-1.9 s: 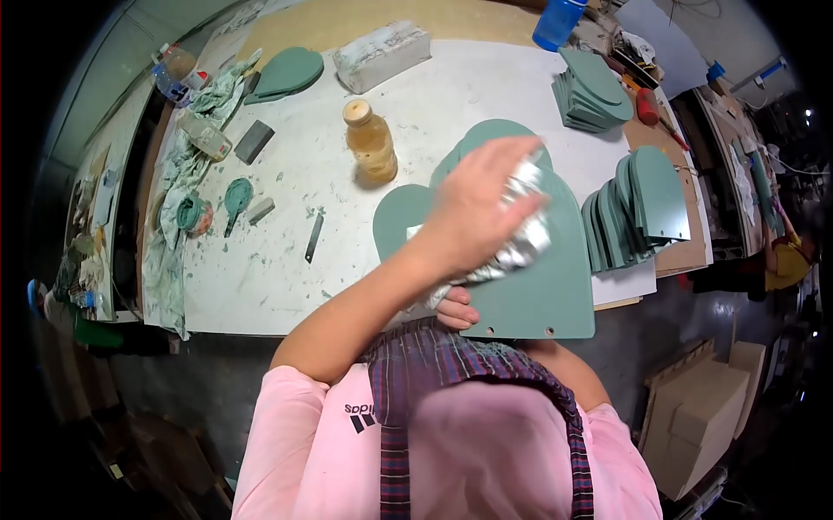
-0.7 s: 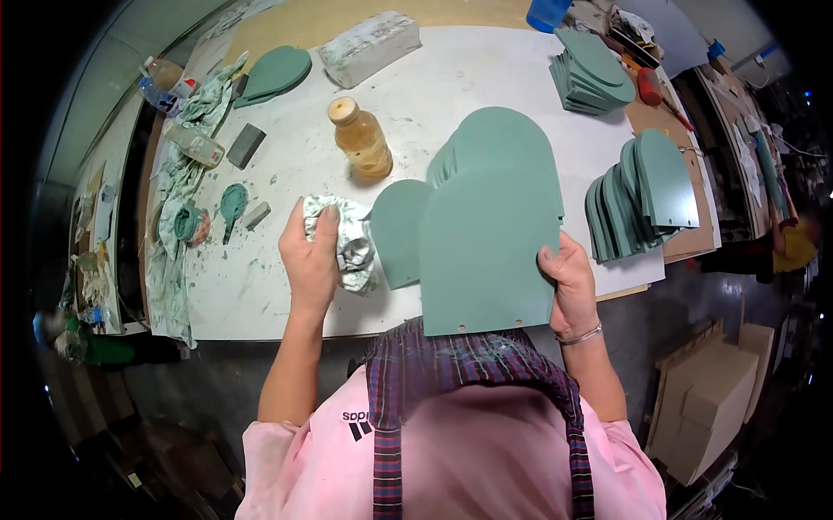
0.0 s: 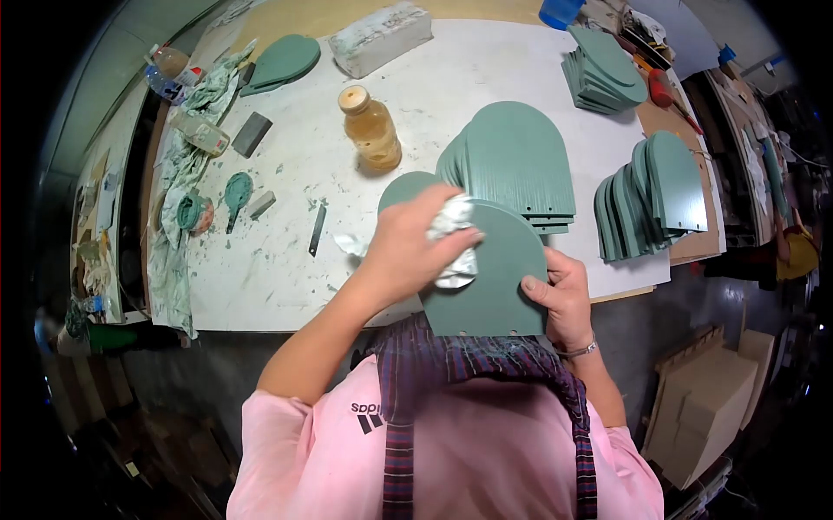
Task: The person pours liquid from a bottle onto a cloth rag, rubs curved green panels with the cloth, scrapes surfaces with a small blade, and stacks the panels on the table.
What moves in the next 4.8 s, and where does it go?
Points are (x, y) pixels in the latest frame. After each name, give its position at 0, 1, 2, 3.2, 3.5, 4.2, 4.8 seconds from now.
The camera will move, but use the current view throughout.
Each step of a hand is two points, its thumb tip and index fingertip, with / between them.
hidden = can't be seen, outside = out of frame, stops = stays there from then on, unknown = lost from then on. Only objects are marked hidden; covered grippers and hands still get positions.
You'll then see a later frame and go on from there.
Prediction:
white stained cloth rag: (450, 243) (411, 275) (407, 285) (335, 256) (416, 205) (457, 206) (384, 189)
green arched panel: (487, 270) (536, 262) (677, 176) stops
green arched panel: (404, 195) (404, 195) (404, 195) (400, 270) (413, 261) (477, 269) (455, 230)
left hand: (472, 234)/(465, 204) (422, 247)/(424, 246) (411, 255)/(413, 253) (327, 198)/(331, 200) (423, 216)/(416, 176) (480, 222)/(481, 153) (376, 148)/(388, 158)
right hand: (521, 279)/(510, 253) (602, 249)/(586, 219) (711, 161)/(706, 160) (444, 310)/(429, 290) (446, 296)/(432, 271) (433, 272)/(406, 290) (448, 245)/(404, 255)

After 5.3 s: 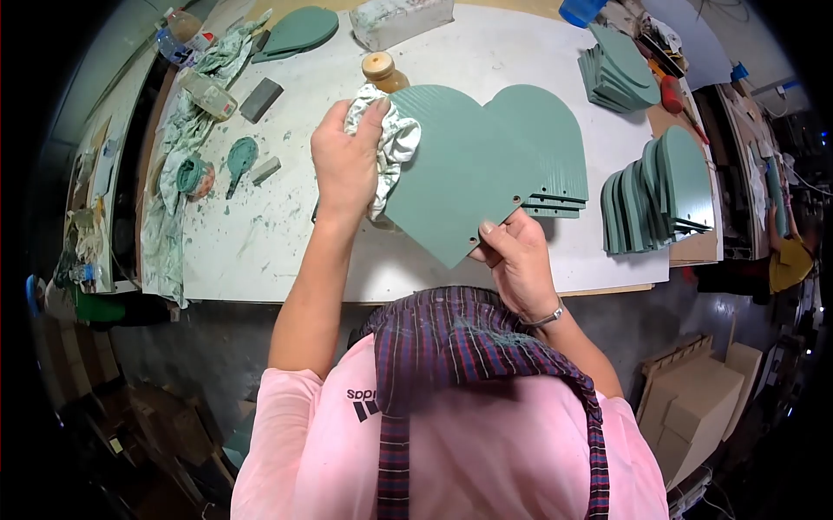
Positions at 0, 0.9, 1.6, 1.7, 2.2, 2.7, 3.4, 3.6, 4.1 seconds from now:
white stained cloth rag: (389, 146) (394, 150) (416, 257) stops
small dark scraper blade: (315, 212) hidden (328, 187) (323, 185) (561, 204) (567, 198) (568, 199) (568, 209) (572, 186)
green arched panel: (449, 175) (456, 181) (504, 189) (505, 184) (509, 170) stops
left hand: (383, 101)/(384, 110) (399, 116)/(388, 115) (331, 193)/(324, 190) (324, 191)/(320, 189) (532, 197)/(556, 189) (540, 192)/(558, 190) (544, 198)/(556, 194) (545, 198)/(557, 196) (548, 194)/(559, 188)
right hand: (485, 217)/(474, 201) (489, 238)/(472, 217) (546, 219)/(535, 198) (542, 223)/(529, 204) (531, 239)/(525, 208) (536, 231)/(529, 204) (534, 228)/(527, 200) (539, 225)/(532, 196) (538, 219)/(530, 194)

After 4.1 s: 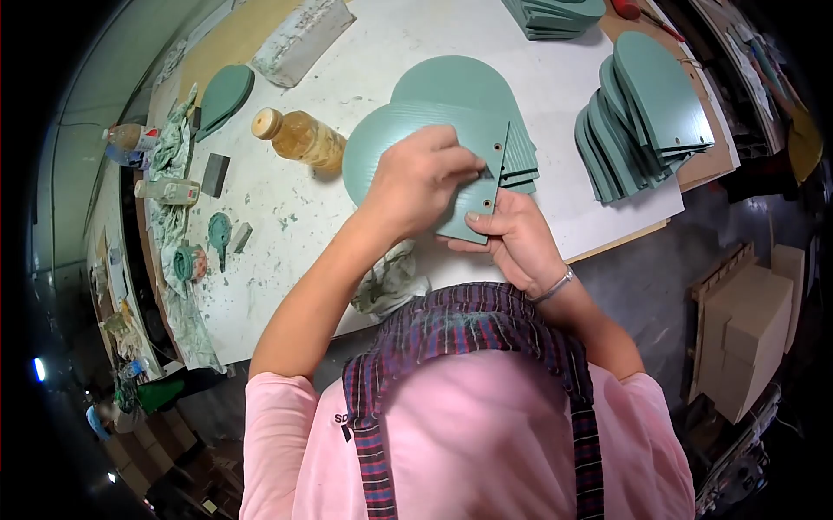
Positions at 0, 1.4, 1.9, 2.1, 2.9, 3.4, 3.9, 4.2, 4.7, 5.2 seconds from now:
white stained cloth rag: (389, 279) (389, 279) (389, 279) (389, 279) (383, 277) (295, 195) (279, 284) (273, 260) (359, 234) (277, 243)
small dark scraper blade: (482, 172) (476, 158) (437, 164) (401, 168) (301, 268) stops
green arched panel: (426, 164) (419, 150) (417, 154) (419, 157) (410, 165) (381, 226) (345, 227) (395, 222) (446, 218) (558, 170)
left hand: (473, 183)/(482, 172) (460, 163)/(471, 152) (427, 187)/(443, 177) (390, 184)/(399, 171) (365, 282)/(363, 259) (308, 190)/(296, 157) (283, 235)/(290, 207) (257, 243)/(248, 155) (333, 157)/(348, 159) (227, 209)/(247, 195)
right hand: (469, 217)/(455, 189) (470, 204)/(456, 196) (466, 228)/(455, 199) (480, 232)/(467, 197) (457, 211)/(446, 198) (434, 291)/(420, 266) (457, 197)/(475, 143) (416, 177)/(400, 158) (406, 253)/(350, 266) (524, 160)/(446, 179)

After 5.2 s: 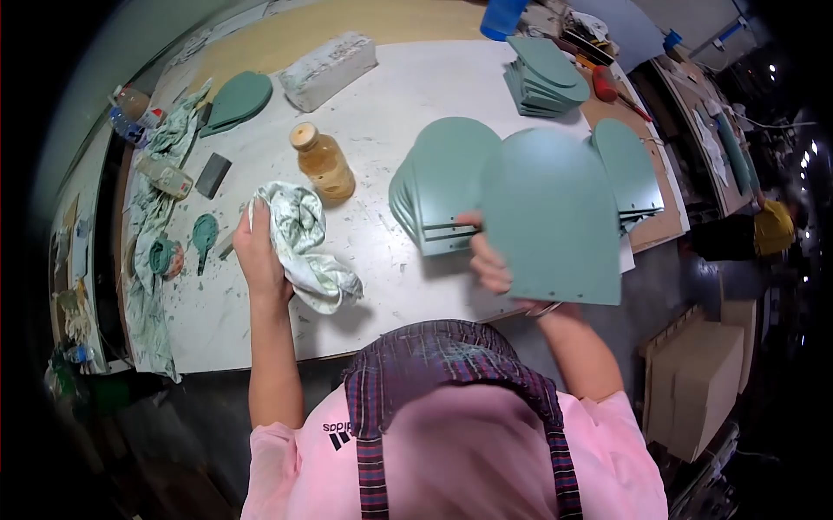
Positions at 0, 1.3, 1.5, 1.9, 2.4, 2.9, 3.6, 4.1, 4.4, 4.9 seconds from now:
white stained cloth rag: (305, 244) (353, 203) (448, 180) (399, 172) (339, 255) (420, 211) (364, 174) (350, 214) (349, 218) (374, 217)
green arched panel: (551, 218) (625, 159) stops
green arched panel: (453, 169) (518, 170) (496, 197) (439, 276) (408, 275) (464, 260) (425, 256) (473, 173) stops
left hand: (259, 200)/(279, 194) (280, 174)/(323, 158) (509, 272)/(525, 195) (464, 251)/(471, 193) (330, 233)/(345, 230) (431, 183)/(429, 176) (362, 183)/(353, 164) (305, 222)/(330, 209) (317, 225)/(338, 207) (332, 249)/(319, 215)
right hand: (527, 210)/(464, 217) (547, 163)/(556, 164) (531, 180)/(505, 166) (446, 251)/(445, 226) (449, 280)/(462, 272) (434, 262)/(398, 283) (490, 238)/(443, 227) (503, 143)/(490, 140) (436, 193)/(431, 166) (397, 187)/(388, 169)

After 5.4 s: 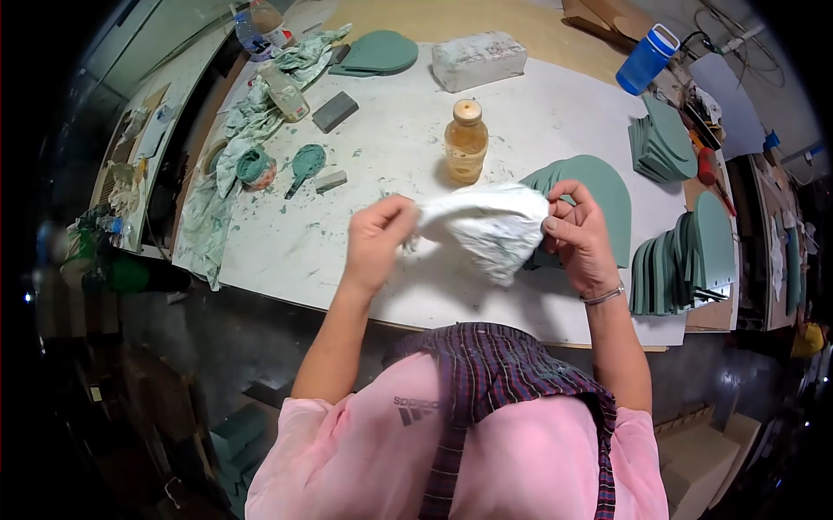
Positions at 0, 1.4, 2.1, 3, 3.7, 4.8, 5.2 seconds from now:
white stained cloth rag: (488, 227) (476, 225) (425, 222) (430, 221) (439, 210) (580, 161) (545, 149)
bottle of amber liquid: (466, 143) (466, 143) (463, 139) (482, 146) (472, 136) (480, 133) (480, 133)
left hand: (414, 212)/(422, 221) (435, 249)/(435, 201) (410, 197)/(411, 173) (404, 180)/(413, 165) (422, 180)/(434, 164) (584, 172)/(600, 162) (607, 174)/(619, 167)
right hand: (546, 221)/(554, 200) (499, 191)/(508, 188) (444, 158)/(469, 118) (476, 157)/(458, 144) (473, 155)/(476, 115) (608, 192)/(620, 196) (609, 192)/(620, 195)

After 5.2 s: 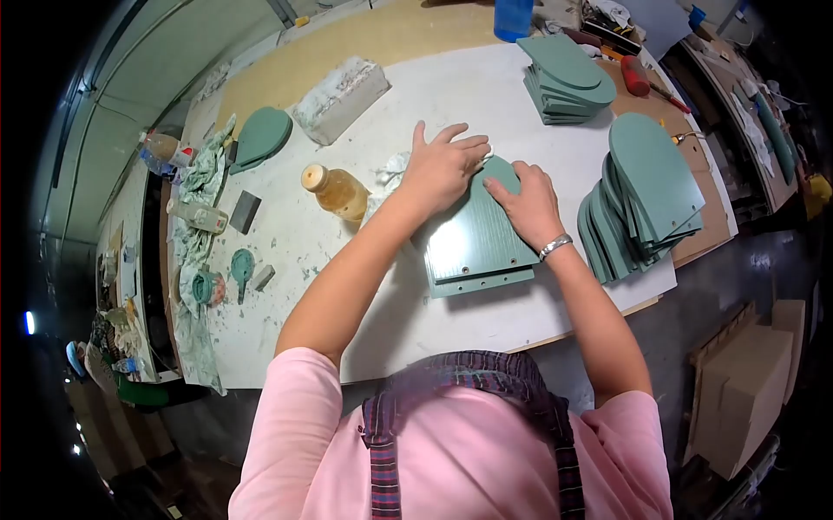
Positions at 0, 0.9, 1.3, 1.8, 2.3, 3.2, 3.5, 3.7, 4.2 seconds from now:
white stained cloth rag: (394, 179) (430, 180) (366, 224) (339, 267) (375, 295) (342, 265) (379, 265) (353, 288) (364, 297)
green arched panel: (478, 224) (464, 237) (436, 266) (412, 340) (510, 333) (401, 354) (387, 356) (444, 339) (667, 181)
left hand: (475, 167)/(490, 150) (426, 208)/(445, 170) (390, 229)/(396, 193) (430, 253)/(433, 222) (500, 326)/(519, 246) (342, 246)/(355, 242) (378, 274)/(381, 258) (338, 250)/(348, 251) (355, 272)/(360, 272)
right hand: (488, 184)/(511, 176) (477, 189)/(487, 175) (491, 218)/(505, 205) (457, 280)/(468, 262) (516, 251)/(462, 243) (461, 361)/(432, 301) (454, 356)/(422, 306) (508, 371)/(504, 288) (658, 177)/(655, 126)

